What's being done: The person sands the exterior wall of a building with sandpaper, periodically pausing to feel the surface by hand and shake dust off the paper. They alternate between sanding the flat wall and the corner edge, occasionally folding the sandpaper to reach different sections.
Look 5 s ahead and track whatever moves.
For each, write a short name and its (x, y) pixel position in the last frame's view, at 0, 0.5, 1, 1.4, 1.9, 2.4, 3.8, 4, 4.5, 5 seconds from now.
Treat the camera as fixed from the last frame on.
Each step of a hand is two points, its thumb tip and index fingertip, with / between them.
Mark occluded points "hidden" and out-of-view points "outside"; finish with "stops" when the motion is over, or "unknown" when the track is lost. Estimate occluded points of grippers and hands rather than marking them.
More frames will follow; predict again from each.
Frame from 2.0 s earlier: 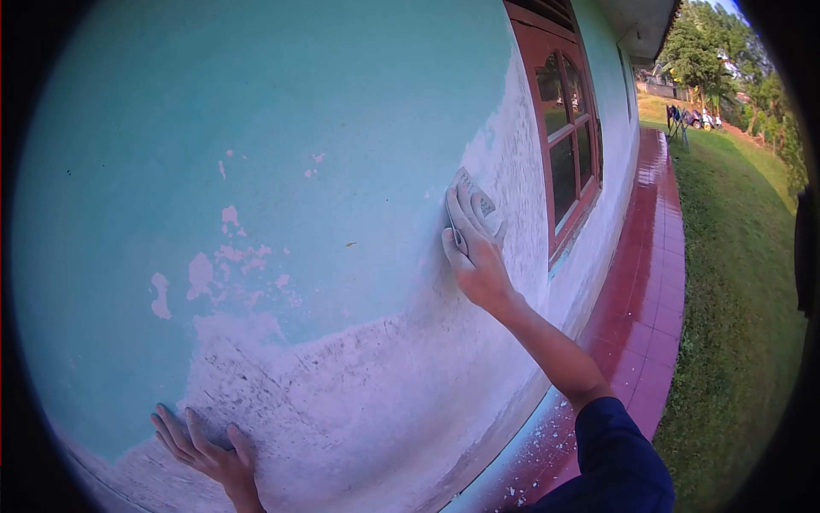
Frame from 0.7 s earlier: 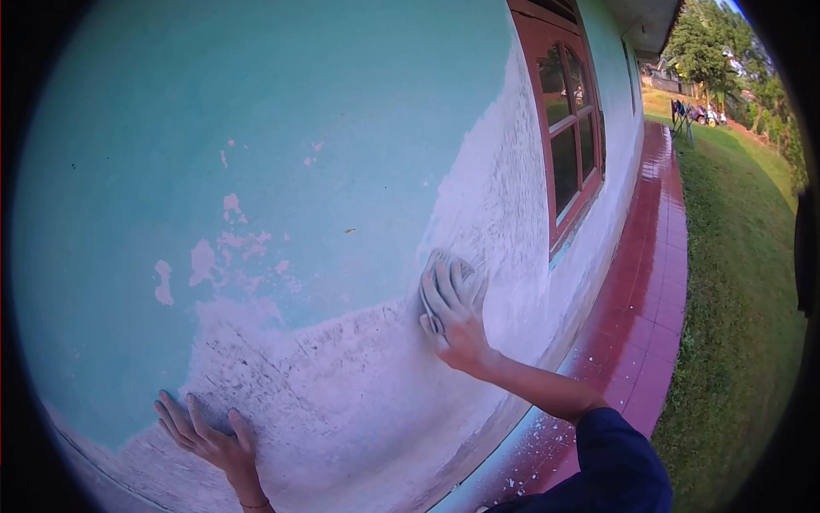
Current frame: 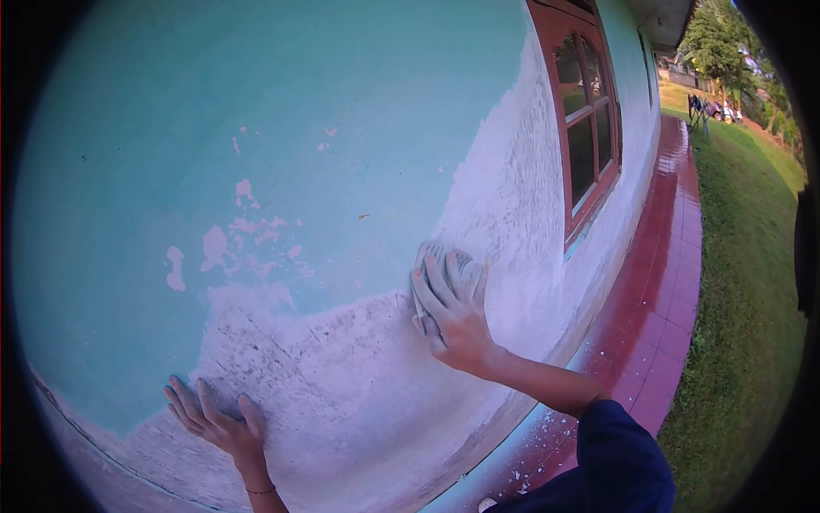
gray sandpaper sheet: (446, 280) (489, 184) (520, 165) (557, 280) (528, 396) (532, 409) (510, 424) (515, 420) (508, 416) (490, 437)
left hand: (233, 396)/(198, 379) (233, 395)/(198, 379) (233, 396)/(199, 380) (275, 421)/(251, 407) (492, 398)/(501, 398) (514, 403)/(514, 405) (491, 417)/(491, 415) (492, 416)/(494, 416) (481, 416)/(484, 418) (474, 413)/(479, 410)
right hand: (432, 291)/(431, 244) (454, 219)/(465, 174) (494, 181)/(498, 158) (577, 260)/(554, 252) (534, 383)/(531, 377) (529, 403)/(528, 398) (508, 417)/(506, 411) (511, 412)/(507, 409) (508, 410)/(506, 407) (496, 444)/(487, 421)

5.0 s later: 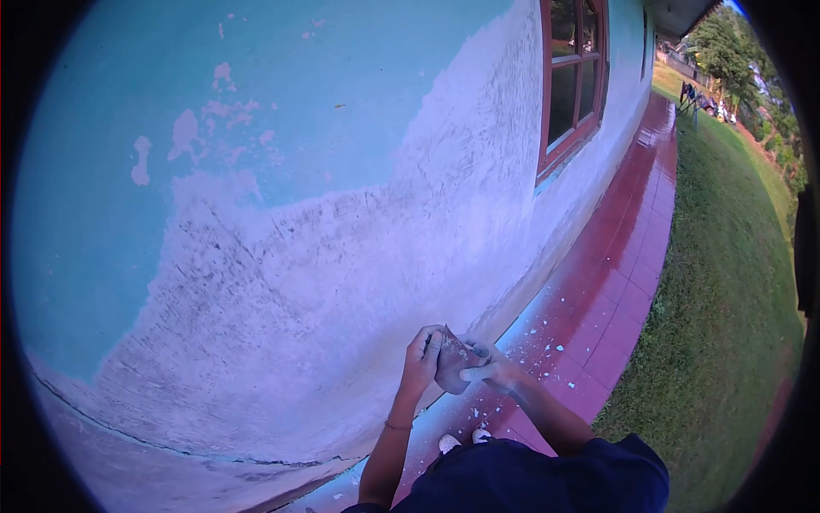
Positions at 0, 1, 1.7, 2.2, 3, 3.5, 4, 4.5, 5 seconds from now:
gray sandpaper sheet: (456, 359) (472, 97) (466, 87) (439, 132) (505, 46) (507, 60) (511, 56) (496, 56) (469, 77)
left hand: (439, 333)/(445, 331) (256, 381)/(240, 377) (265, 381)/(256, 380) (267, 378)/(263, 379) (268, 379)/(257, 375) (267, 379)/(261, 378) (268, 373)/(253, 369) (271, 372)/(258, 370) (280, 379)/(258, 371)
right hand: (462, 367)/(453, 342) (444, 109)/(462, 84) (453, 94)/(466, 67) (422, 134)/(445, 98) (492, 40)/(501, 29) (497, 55)/(505, 46) (500, 42)/(508, 40) (484, 49)/(493, 38) (448, 83)/(461, 59)

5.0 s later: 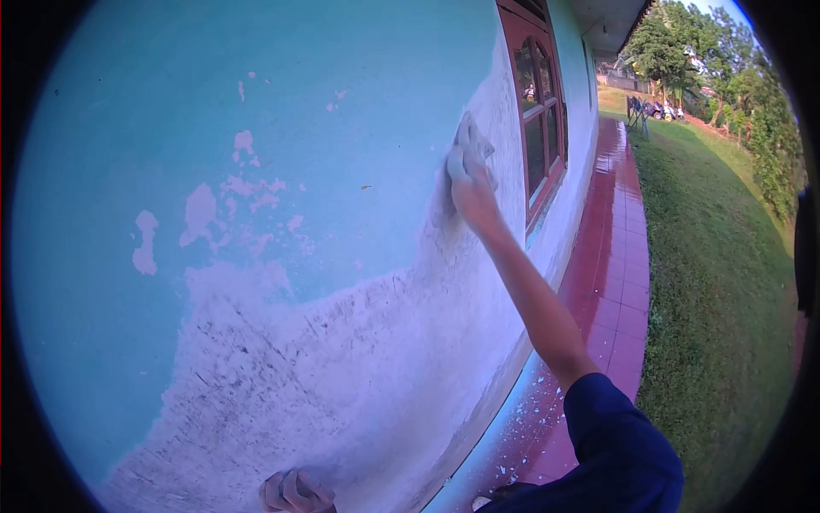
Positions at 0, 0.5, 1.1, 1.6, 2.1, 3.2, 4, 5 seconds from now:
gray sandpaper sheet: (471, 146) (462, 190) (430, 319) (432, 341) (496, 327) (642, 366) (589, 400) (492, 467)
left hand: (321, 479)/(293, 473) (318, 477)/(293, 472) (316, 472)/(294, 472) (308, 477)/(289, 476) (387, 467)/(354, 468) (622, 361)/(623, 367) (579, 404)/(579, 400) (500, 483)/(472, 475)
right hand: (454, 155)/(459, 129) (445, 201)/(456, 163) (415, 325)/(420, 276) (416, 351)/(417, 309) (496, 347)/(494, 330) (651, 345)/(644, 350) (631, 366)/(603, 389) (497, 465)/(485, 465)

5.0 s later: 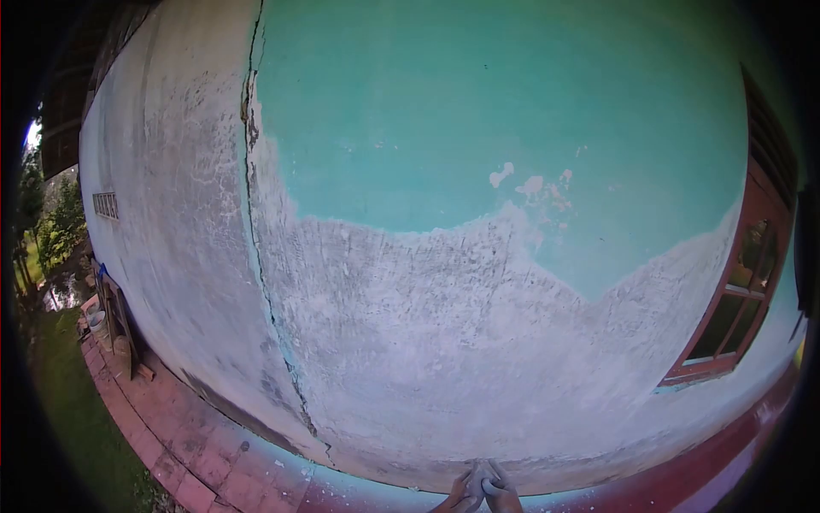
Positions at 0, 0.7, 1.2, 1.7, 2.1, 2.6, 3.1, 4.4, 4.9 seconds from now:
gray sandpaper sheet: (480, 475) (316, 276) (265, 172) (286, 198) (293, 233) (276, 173) (269, 138) (264, 120) (253, 98)
left hand: (469, 487)/(466, 466) (339, 299)/(319, 265) (298, 183)/(276, 161) (320, 215)/(300, 185) (320, 240)/(303, 211) (305, 186)/(288, 161) (297, 160)/(282, 137) (285, 129)/(272, 117) (272, 98)/(261, 94)
right hand: (486, 475)/(477, 472) (491, 265)/(492, 245) (487, 271)/(484, 263) (485, 269)/(482, 264) (483, 269)/(481, 266) (490, 278)/(485, 272) (485, 283)/(484, 279) (485, 292)/(484, 289) (483, 294)/(482, 290)

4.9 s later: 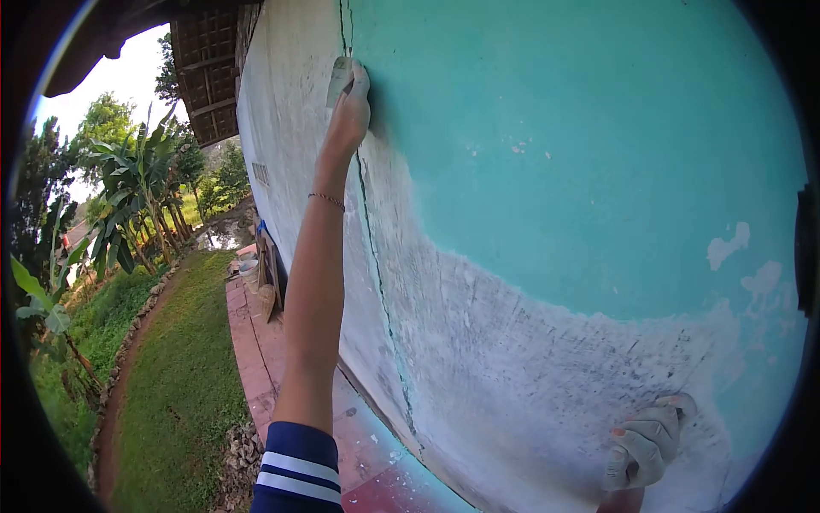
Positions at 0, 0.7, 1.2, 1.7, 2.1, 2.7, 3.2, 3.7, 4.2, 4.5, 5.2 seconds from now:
gray sandpaper sheet: (342, 82) (378, 170) (368, 140) (353, 110) (367, 139) (345, 72) (341, 70) (351, 79) (385, 153) (438, 277) (379, 134)
left hand: (363, 79)/(360, 74) (390, 161)/(386, 143) (385, 140)/(383, 126) (374, 110)/(373, 101) (382, 139)/(381, 125) (366, 74)/(362, 66) (372, 69)/(363, 58) (387, 97)/(360, 74) (417, 183)/(379, 141) (464, 299)/(430, 241) (412, 159)/(380, 129)
right hand: (617, 446)/(620, 436) (616, 446)/(619, 435) (613, 446)/(616, 434) (611, 447)/(614, 434) (611, 447)/(613, 435) (609, 449)/(612, 438) (608, 450)/(608, 441) stops

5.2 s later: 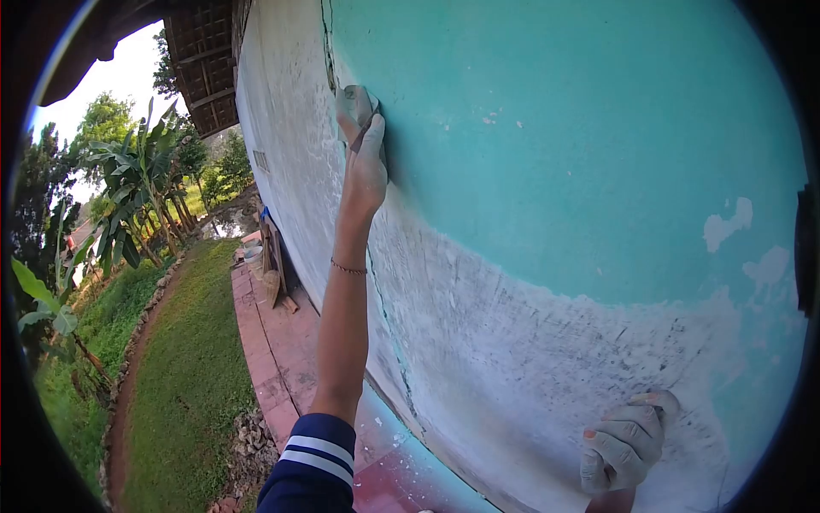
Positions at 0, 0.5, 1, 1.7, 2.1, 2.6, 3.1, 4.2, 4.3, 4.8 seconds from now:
gray sandpaper sheet: (355, 114) (356, 122) (359, 139) (393, 209) (412, 263) (417, 274) (415, 342) (312, 473) (316, 474) (326, 469)
left hand: (388, 137)/(358, 110) (392, 149)/(364, 113) (414, 208)/(382, 157) (421, 236)/(391, 185) (439, 283)/(411, 231) (443, 294)/(418, 242) (421, 365)/(419, 340) (299, 466)/(308, 459) (303, 467)/(311, 461) (319, 460)/(327, 455)
right hand: (590, 445)/(589, 440) (588, 445)/(591, 444) (584, 443)/(589, 441) (585, 448)/(590, 438) (589, 445)/(589, 438) (588, 441)/(588, 438) (586, 440)/(586, 436) (349, 454)/(356, 433) (345, 457)/(352, 433) (365, 451)/(364, 438)

